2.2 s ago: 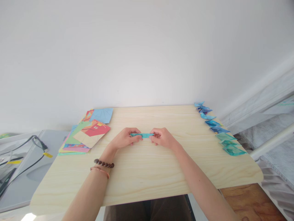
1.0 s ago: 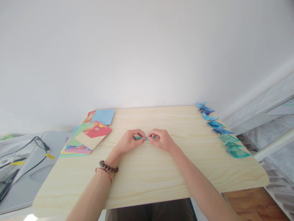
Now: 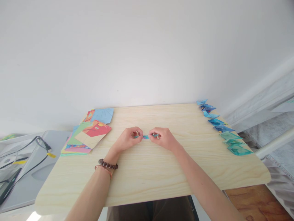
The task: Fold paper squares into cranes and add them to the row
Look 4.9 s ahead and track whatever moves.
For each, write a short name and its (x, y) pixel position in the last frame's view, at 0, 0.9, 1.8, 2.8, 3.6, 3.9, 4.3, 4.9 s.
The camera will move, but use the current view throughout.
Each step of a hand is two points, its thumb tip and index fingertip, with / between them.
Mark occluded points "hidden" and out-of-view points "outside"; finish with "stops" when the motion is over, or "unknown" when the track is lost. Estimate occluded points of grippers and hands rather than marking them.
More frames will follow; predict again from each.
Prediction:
teal paper crane: (146, 137) (151, 135) (150, 129) (150, 129) (147, 135) (149, 132) (150, 130) (147, 133)
left hand: (142, 137)/(142, 137) (137, 137)/(136, 138) (144, 135)/(145, 137) (143, 140)/(142, 140) (146, 135)/(150, 134) (147, 134)/(151, 133) (147, 133)/(150, 134) (144, 131)/(146, 134)
right hand: (151, 137)/(150, 138) (157, 133)/(157, 134) (148, 135)/(147, 136) (151, 134)/(152, 139) (148, 137)/(148, 143) (148, 135)/(145, 140) (150, 132)/(150, 136) (153, 133)/(152, 127)

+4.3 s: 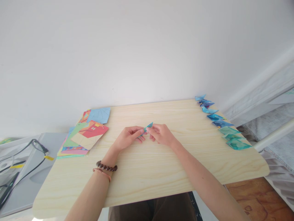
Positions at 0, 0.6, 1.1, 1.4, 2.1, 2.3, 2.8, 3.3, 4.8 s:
teal paper crane: (147, 128) (145, 132) stops
left hand: (144, 132)/(147, 132) (142, 130)/(144, 133) (143, 133)/(144, 135) (144, 134)/(145, 135) (140, 135)/(143, 135) (140, 135)/(142, 135) (140, 134)/(141, 137) (140, 135)/(141, 137) (137, 135)/(138, 133)
right hand: (148, 130)/(148, 134) (150, 131)/(149, 125) (152, 134)/(149, 134) (150, 134)/(148, 135) (150, 134)/(148, 134) (150, 134)/(148, 133) (150, 133)/(149, 136) (149, 134)/(148, 137) (152, 137)/(149, 133)

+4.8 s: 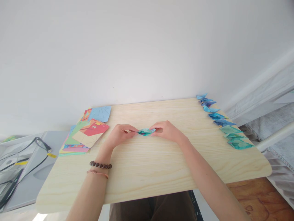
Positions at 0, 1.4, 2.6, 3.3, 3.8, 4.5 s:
left hand: (137, 133)/(138, 132) (139, 132)/(138, 130) (142, 131)/(142, 132) (139, 134)/(142, 132) (140, 133)/(142, 132) (144, 134)/(144, 135)
right hand: (152, 135)/(150, 131) (150, 132)/(149, 130) (149, 131)/(149, 130) (149, 132)/(148, 131) (147, 132)/(144, 131) (150, 133)/(148, 133)

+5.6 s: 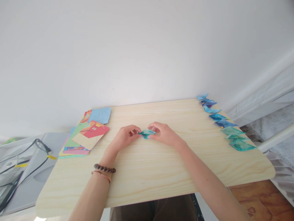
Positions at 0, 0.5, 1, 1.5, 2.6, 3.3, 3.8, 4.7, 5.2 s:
teal paper crane: (147, 133) (147, 132) (147, 130) (146, 130) (146, 130) (147, 127) (151, 122) (247, 155) (246, 153)
left hand: (140, 135)/(141, 133) (138, 134)/(140, 130) (138, 131)/(139, 130) (138, 131)/(139, 131) (137, 129)/(137, 129) (140, 131)/(139, 129) (142, 131)/(142, 128) stops
right hand: (151, 136)/(149, 130) (154, 132)/(153, 129) (155, 130)/(154, 127) (155, 127)/(155, 129) (157, 124)/(156, 126) (157, 123)/(154, 122) (161, 119)/(158, 118) (269, 159)/(261, 153) (269, 158)/(263, 152)

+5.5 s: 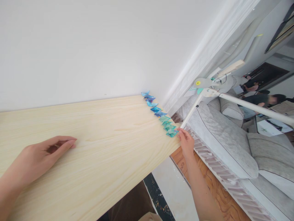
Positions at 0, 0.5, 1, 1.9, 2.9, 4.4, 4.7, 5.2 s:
red house-patterned paper square: outside outside outside (6, 139) (63, 143) (61, 150) (61, 152) (60, 150)
right hand: (182, 132)/(180, 129) (169, 138)/(168, 134) (64, 163)/(54, 165) (62, 147)/(68, 124) (82, 146)/(60, 135) (66, 157)/(71, 159) (63, 166)/(63, 158) (63, 164)/(67, 163)

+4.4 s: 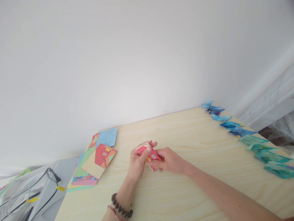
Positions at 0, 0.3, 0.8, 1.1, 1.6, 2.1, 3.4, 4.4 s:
right hand: (152, 162)/(153, 164) (150, 168)/(148, 161) (150, 167)/(151, 166) (150, 166)/(152, 165) (150, 167)/(154, 167) (151, 167)/(155, 167) (151, 167)/(157, 168) (150, 166)/(159, 168)

